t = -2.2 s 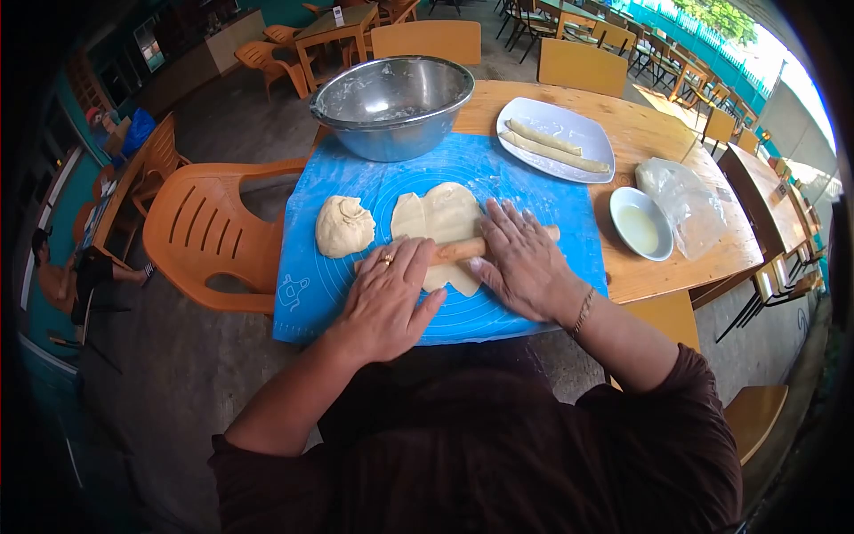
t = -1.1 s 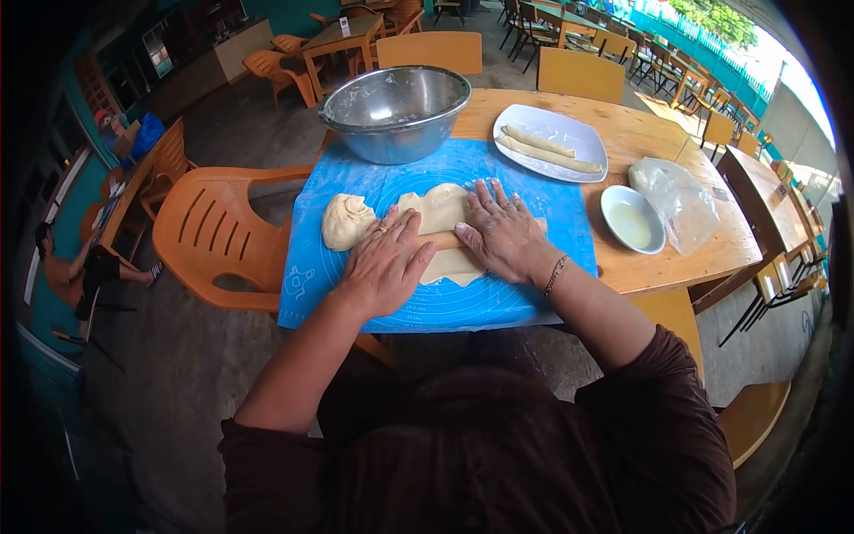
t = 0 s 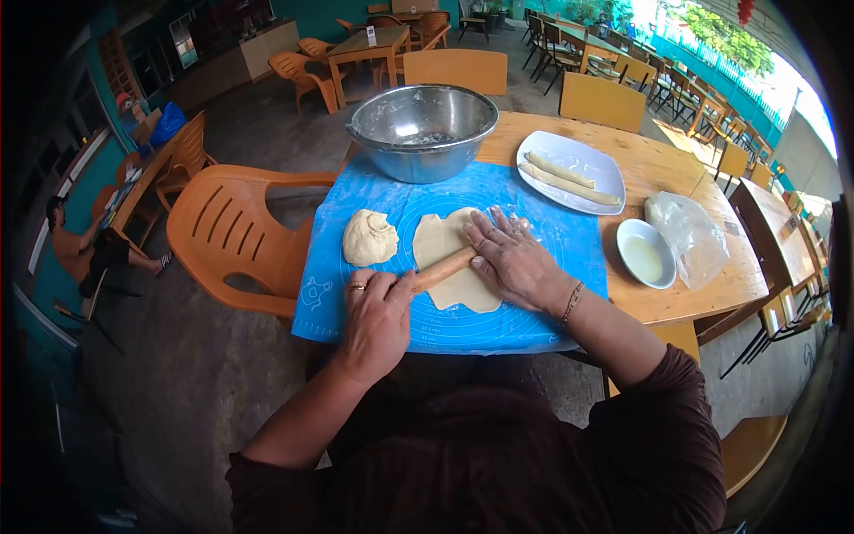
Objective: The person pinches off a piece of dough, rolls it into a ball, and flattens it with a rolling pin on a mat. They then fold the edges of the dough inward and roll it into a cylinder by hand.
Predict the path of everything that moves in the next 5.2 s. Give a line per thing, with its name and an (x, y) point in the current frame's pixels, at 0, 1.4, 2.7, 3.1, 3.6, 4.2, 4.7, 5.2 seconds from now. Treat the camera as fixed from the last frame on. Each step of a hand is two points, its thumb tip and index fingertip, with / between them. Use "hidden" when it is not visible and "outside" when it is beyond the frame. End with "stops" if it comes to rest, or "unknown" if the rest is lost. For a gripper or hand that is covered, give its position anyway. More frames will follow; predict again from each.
wooden rolling pin: (446, 267) (454, 271) (495, 239) (498, 229) (502, 224) (506, 210) (508, 207) (520, 224)
left hand: (408, 298)/(411, 277) (423, 281)/(422, 265) (523, 244)/(486, 202) (512, 198)/(490, 188) (504, 225)/(479, 205) (515, 186)/(503, 182) (488, 169)/(482, 173) (448, 259)/(451, 247)
right hand: (479, 259)/(465, 230) (497, 279)/(488, 252) (497, 248)/(499, 205) (482, 240)/(503, 200) (489, 231)/(512, 195) (505, 225)/(502, 198) (505, 212)/(505, 209) (527, 231)/(520, 216)

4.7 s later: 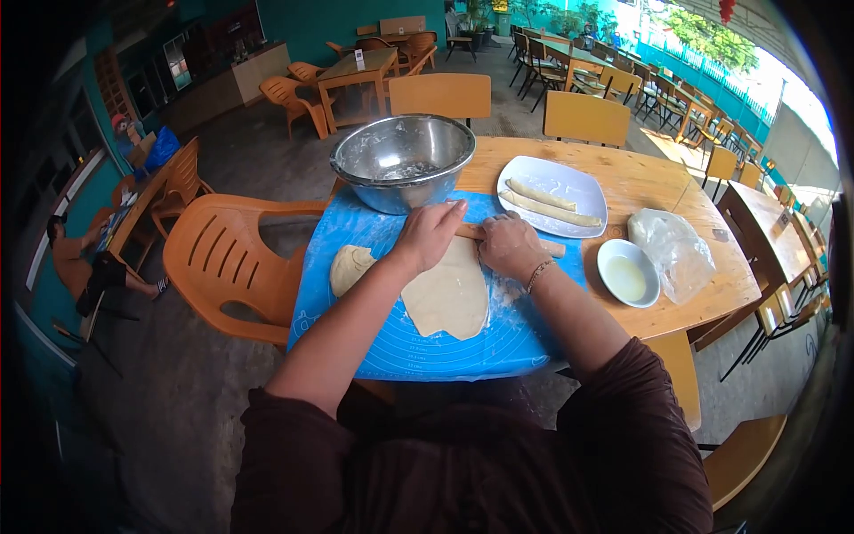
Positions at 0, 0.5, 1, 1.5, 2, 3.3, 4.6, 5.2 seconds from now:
wooden rolling pin: (487, 236) (497, 254) (507, 274) (465, 272) (469, 273) (468, 337) (424, 298) (416, 290)
left hand: (464, 202)/(460, 204) (426, 293)/(429, 281) (406, 291)/(408, 287) (450, 266)/(439, 242) (454, 270)/(432, 247) (424, 371)/(431, 336) (390, 333)/(382, 311) (386, 322)/(371, 317)
right hand: (486, 241)/(486, 237) (504, 260)/(498, 246) (519, 282)/(508, 265) (481, 272)/(474, 263) (459, 243)/(467, 219) (478, 363)/(479, 318) (451, 254)/(463, 216) (439, 226)/(448, 202)

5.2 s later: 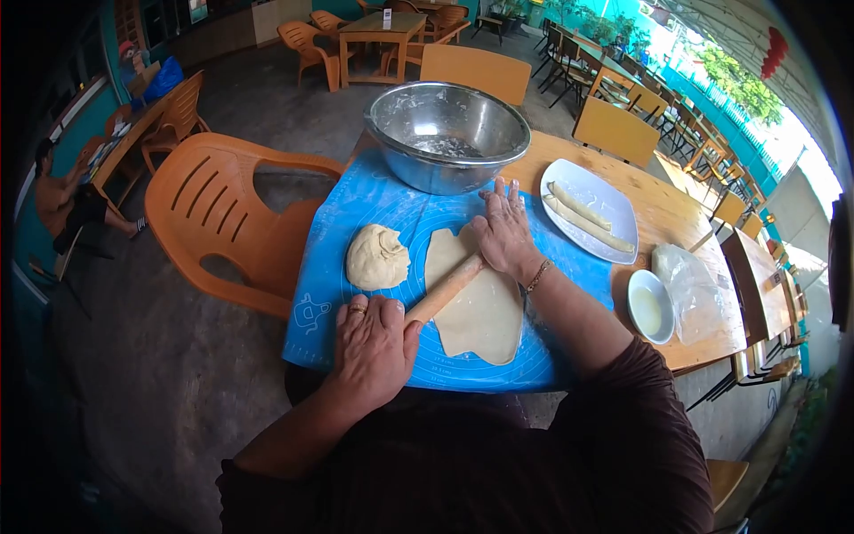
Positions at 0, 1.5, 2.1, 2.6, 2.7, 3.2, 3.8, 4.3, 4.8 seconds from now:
wooden rolling pin: (446, 288) (406, 277) (471, 297) (507, 289) (494, 288) (491, 307) (472, 321) (459, 329) (491, 283)
left hand: (414, 325)/(397, 318) (388, 309)/(356, 306) (417, 321)/(397, 301) (446, 257)/(454, 240) (442, 252)/(445, 241) (511, 262)/(496, 230) unknown
right hand: (477, 219)/(487, 193) (451, 231)/(471, 197) (544, 296)/(543, 279) (557, 334)/(560, 310) (540, 330)/(543, 307) (515, 289)/(535, 252) (476, 330)/(507, 277) (456, 353)/(490, 298) (517, 329)/(534, 314)

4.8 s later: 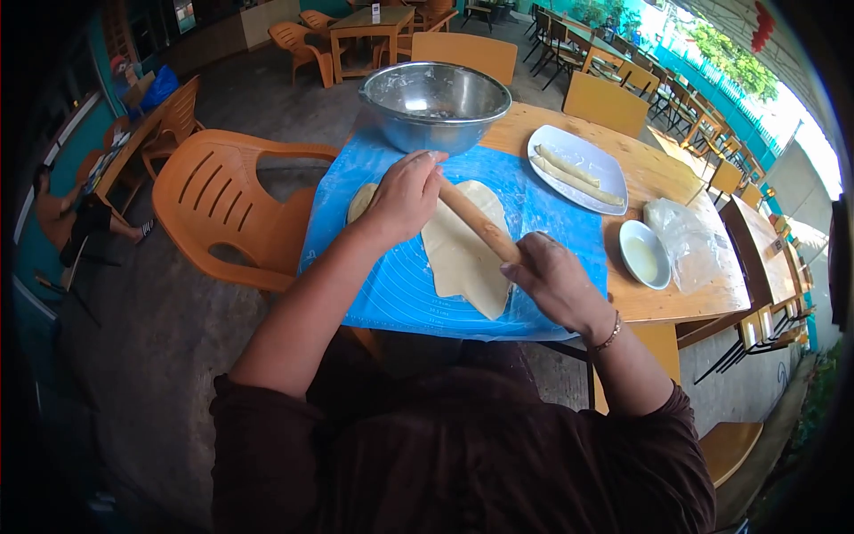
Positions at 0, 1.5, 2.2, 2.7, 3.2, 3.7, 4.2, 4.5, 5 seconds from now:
wooden rolling pin: (480, 224) (501, 211) (490, 200) (488, 187) (489, 186) (538, 199) (520, 216) (524, 215) (561, 226)
left hand: (441, 167)/(449, 157) (453, 182)/(451, 171) (496, 219)/(474, 179) (485, 193)/(469, 165) (488, 202)/(479, 169) (454, 166)/(453, 164) (475, 203)/(472, 197) (475, 210)/(471, 200) (484, 204)/(477, 183)
right hand: (510, 267)/(525, 253) (511, 214)/(502, 198) (513, 217)/(508, 189) (509, 199)/(509, 180) (503, 197)/(509, 189) (551, 211)/(549, 197) (534, 230)/(533, 208) (532, 221)/(536, 218) (563, 224)/(568, 237)

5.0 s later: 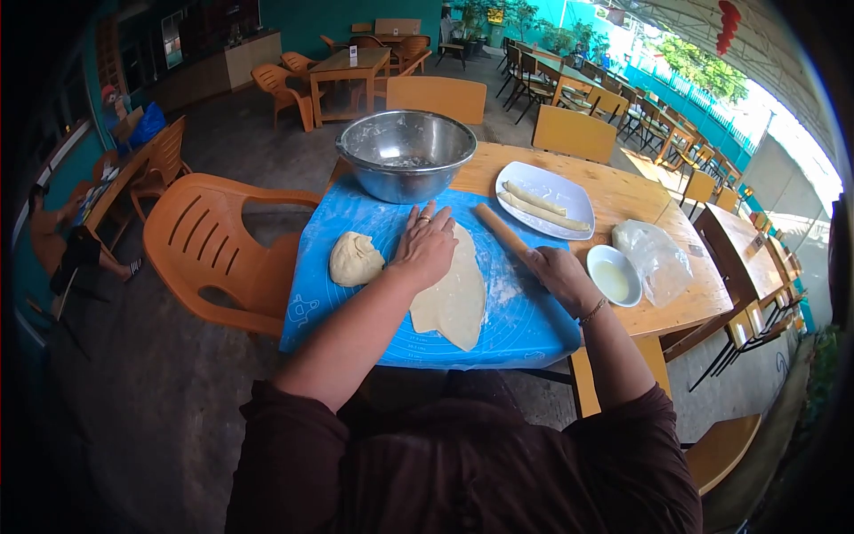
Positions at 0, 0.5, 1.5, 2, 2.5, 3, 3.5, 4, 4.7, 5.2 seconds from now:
left hand: (455, 244)/(448, 224) (444, 255)/(438, 237) (424, 256)/(425, 251) (438, 325)/(432, 310) (456, 347)/(451, 324) (447, 335)/(452, 324) (458, 339)/(458, 324) (464, 343)/(457, 302) (406, 292)/(393, 260) (408, 295)/(395, 263)
right hand: (529, 256)/(536, 268) (519, 286)/(522, 254) (475, 269)/(471, 258) (474, 343)/(467, 321) (469, 340)/(467, 324) (471, 346)/(470, 332) (484, 331)/(486, 319) (590, 269)/(593, 267) (430, 307)/(441, 267) (438, 359)/(432, 305)

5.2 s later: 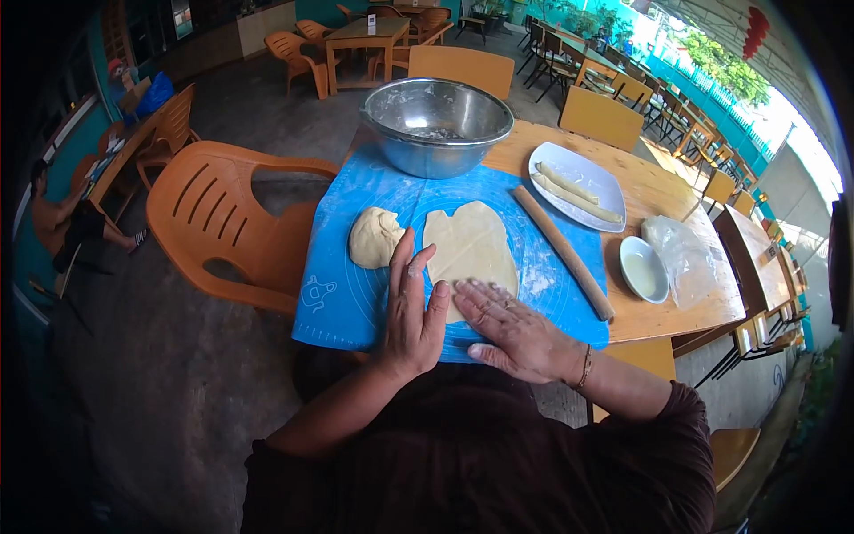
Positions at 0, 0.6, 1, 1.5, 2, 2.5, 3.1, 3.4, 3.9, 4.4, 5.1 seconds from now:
left hand: (443, 285)/(428, 247) (444, 289)/(429, 249) (438, 288)/(427, 249) (456, 294)/(444, 250) (482, 313)/(467, 270) (466, 317)/(447, 284) (441, 309)/(424, 300) (431, 296)/(422, 288) (412, 285)/(410, 270) stops
right hand: (469, 355)/(464, 294) (437, 332)/(443, 265) (440, 260)/(465, 210) (461, 369)/(452, 306) (463, 249)/(478, 207) (513, 368)/(507, 321) (635, 262)/(634, 260) (665, 246)/(644, 247) (428, 280)/(443, 229) (494, 336)/(500, 275) (483, 362)/(472, 308)

